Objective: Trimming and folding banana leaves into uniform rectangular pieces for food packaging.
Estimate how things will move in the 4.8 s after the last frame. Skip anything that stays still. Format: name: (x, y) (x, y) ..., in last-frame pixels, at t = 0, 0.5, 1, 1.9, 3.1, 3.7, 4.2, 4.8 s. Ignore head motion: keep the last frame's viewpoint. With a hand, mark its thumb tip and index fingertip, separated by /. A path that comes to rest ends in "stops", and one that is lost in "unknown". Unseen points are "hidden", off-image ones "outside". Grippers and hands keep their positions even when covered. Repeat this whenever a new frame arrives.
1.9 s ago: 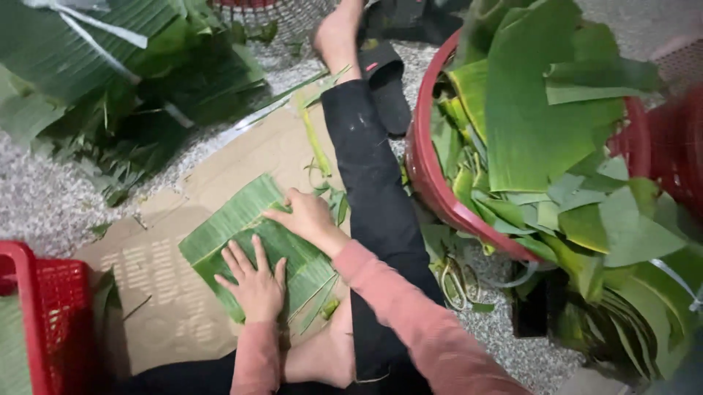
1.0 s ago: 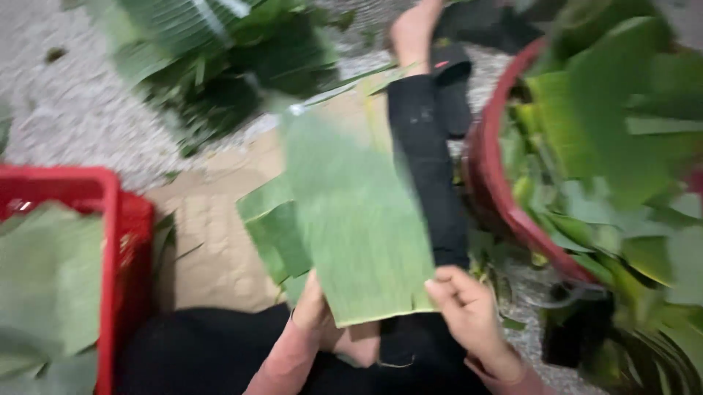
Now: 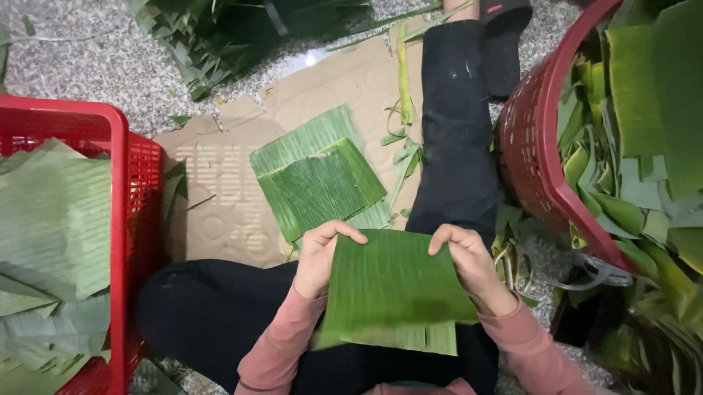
green banana leaf piece with yellow edge: (395, 287) (409, 306) (410, 197) (375, 201) (399, 223) (413, 236) (436, 269) (367, 201)
yellow-handled scissors: (510, 267) hidden hidden (511, 292) (482, 304) (476, 307) (490, 305) (516, 260)
left hand: (350, 233)/(361, 241) (370, 255)/(381, 241) (388, 263)/(379, 226) (347, 218)/(355, 205) (371, 238)/(378, 223) (385, 255)/(394, 247) (405, 277)/(416, 269) (351, 221)/(354, 263)
right hand: (446, 250)/(432, 255) (401, 260)/(404, 264) (421, 255)/(417, 238) (497, 307)/(496, 297) (486, 347)/(471, 314) (468, 330)/(464, 319) (482, 313)/(472, 312) (387, 255)/(389, 225)

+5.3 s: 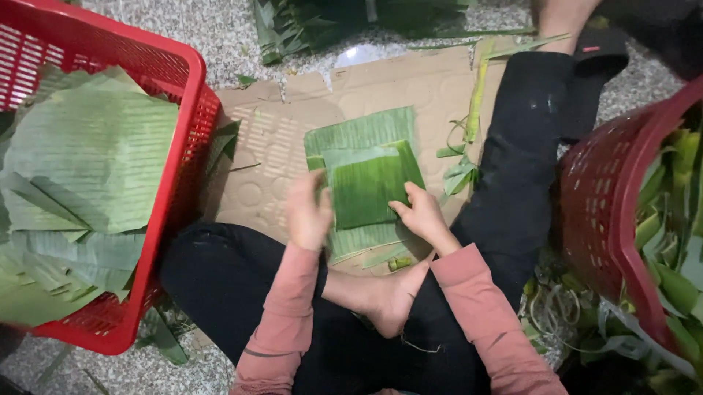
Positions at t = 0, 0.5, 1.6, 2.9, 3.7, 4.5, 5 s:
green banana leaf piece with yellow edge: (368, 189) (363, 169) (356, 164) (366, 162) (395, 124) (360, 165) (372, 171)
left hand: (328, 193)/(325, 173) (368, 202)/(363, 177) (345, 199)/(347, 184) (344, 195)/(342, 167) (349, 206)/(340, 187) (332, 161)/(314, 138) (345, 176)/(341, 154)
right hand: (391, 206)/(404, 201) (370, 195)/(366, 174) (382, 190)/(384, 181) (372, 187)/(372, 187) (431, 158)/(433, 170) (388, 192)/(399, 180) (390, 196)/(399, 190)

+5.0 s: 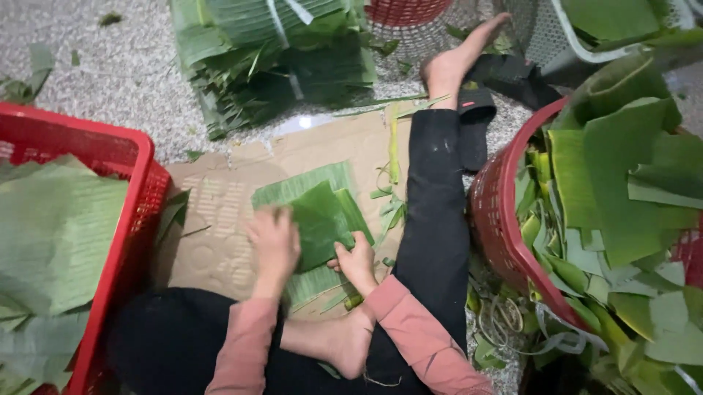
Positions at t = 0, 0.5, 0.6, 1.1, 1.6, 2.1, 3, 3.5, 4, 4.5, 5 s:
green banana leaf piece with yellow edge: (319, 223) (311, 219) (301, 224) (301, 224) (312, 234) hidden hidden hidden hidden hidden hidden
large pale square banana leaf: (55, 241) (55, 241) (55, 241) (55, 241) outside (333, 231) (323, 222) (316, 223) stops
narrow dark green banana leaf piece: (667, 184) (667, 184) (667, 184) (667, 184) (667, 184) (667, 184) (667, 184) (667, 184) (667, 184) (667, 184) (697, 202)
left hand: (295, 231)/(288, 211) (323, 264)/(319, 236) (319, 267)/(317, 235) (11, 284)/outside (8, 331)/outside (266, 230)/(265, 232) (275, 242)/(273, 235) (344, 250)/(330, 215) (344, 248)/(327, 209) (343, 243)/(330, 210) (340, 247)/(328, 218)
right hand: (338, 244)/(346, 237) (321, 235)/(327, 238) (322, 249)/(316, 232) (309, 256)/(312, 235) (319, 251)/(318, 228) (370, 208)/(353, 219) (358, 216)/(362, 220) (356, 227)/(367, 217) (550, 198)/(577, 188) (597, 204)/(601, 206) (627, 194)/(634, 182)

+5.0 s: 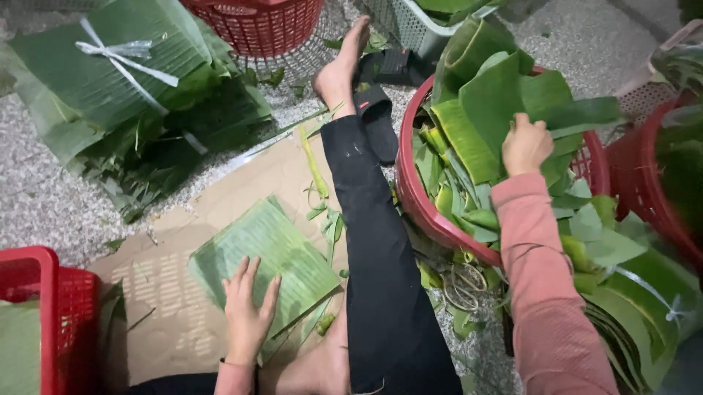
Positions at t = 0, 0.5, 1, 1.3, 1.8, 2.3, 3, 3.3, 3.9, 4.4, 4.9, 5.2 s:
narrow dark green banana leaf piece: (571, 116) (244, 298) (314, 262) (300, 280) (320, 340) (297, 320) (255, 271) (266, 265) stops
long ribbed banana leaf piece: (492, 104) (492, 104) (492, 104) (492, 104) (492, 104) hidden hidden hidden (481, 108) (410, 193) (335, 281) (335, 277)
left hand: (279, 283)/(258, 260) (304, 310)/(307, 293) (330, 317)/(324, 298) (313, 295)/(314, 295) (296, 299)/(313, 295) (270, 292)/(277, 278) (271, 284)/(250, 267) (276, 285)/(251, 267) (277, 279)/(266, 262) (302, 299)/(298, 263) (308, 298)/(309, 284) (302, 299)/(306, 292)
right hand: (518, 130)/(519, 118) (329, 343)/(334, 338) (334, 292)/(339, 296) (337, 295)/(354, 308) (355, 298)/(341, 303) (299, 284)/(302, 287) (235, 262)/(262, 237) (281, 230)/(300, 214) (481, 150)/(494, 147) (452, 225)/(454, 230) (366, 286)/(360, 289) (371, 276)/(365, 280)

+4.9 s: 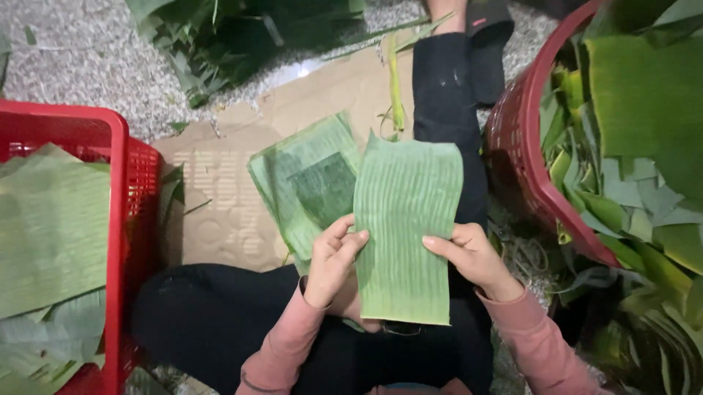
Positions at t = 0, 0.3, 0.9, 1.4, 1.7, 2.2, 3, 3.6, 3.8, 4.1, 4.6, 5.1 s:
long ribbed banana leaf piece: (406, 230) (403, 226) (395, 294) (328, 185) (324, 184) (322, 178) (322, 178) (322, 178) (322, 178) (322, 178) (322, 178) (309, 170)
small rounded banana leaf scrap: hidden hidden hidden hidden hidden hidden (699, 163) outside outside outside (696, 99) (618, 102)
wide yellow-edged banana leaf: (648, 97) (648, 97) (648, 97) (648, 97) (648, 97) (648, 97) (682, 84) (600, 86) stops
left hand: (362, 235)/(366, 221) (356, 234)/(362, 229) (369, 250)/(387, 241) (269, 194)/(263, 178) (339, 197)/(336, 173) (339, 198)/(331, 172) (337, 197)/(325, 170) (336, 198)/(330, 176) (333, 196)/(329, 176) (331, 196)/(327, 178) (351, 226)/(335, 171) (314, 202)/(317, 177)
right hand: (429, 243)/(420, 244) (434, 233)/(426, 235) (403, 252)/(410, 261) (354, 212)/(356, 214) (345, 221)/(347, 222) (346, 204)/(352, 189) (565, 134)/(600, 121) outside outside outside (658, 147)/(697, 163) (612, 175)/(639, 166)

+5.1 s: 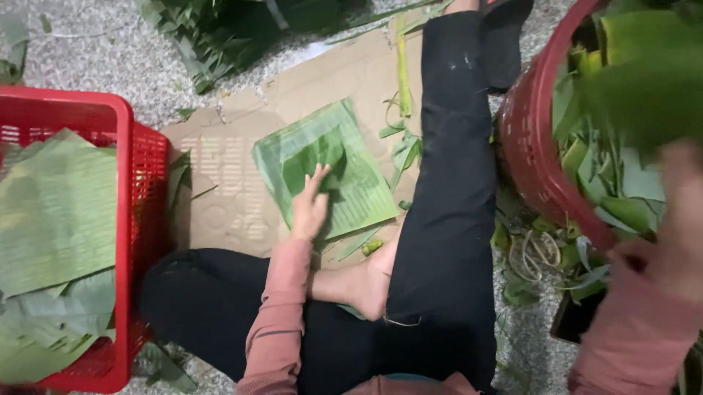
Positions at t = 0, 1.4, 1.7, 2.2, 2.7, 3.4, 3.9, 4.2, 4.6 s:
long ribbed banana leaf piece: (315, 162) (298, 168) (298, 168) (298, 168) (276, 164) (316, 173) stops
small rounded banana leaf scrap: (648, 93) (352, 151) (351, 179) (351, 190) (348, 191) hidden hidden hidden hidden
left hand: (320, 195)/(323, 169) (290, 187)/(292, 184) (289, 187)/(291, 184) (289, 186)/(290, 183) (270, 187)/(268, 180) (339, 210)/(335, 176) (338, 197)/(328, 170) (312, 191)/(315, 165) (114, 211)/(68, 209)
right hand: (636, 175)/(668, 165) (363, 157)/(378, 145) (343, 178)/(367, 181) (365, 219)/(332, 202) (344, 206)/(316, 183) (347, 179)/(353, 156) (333, 185)/(323, 168) (321, 197)/(314, 168) (320, 212)/(308, 190)

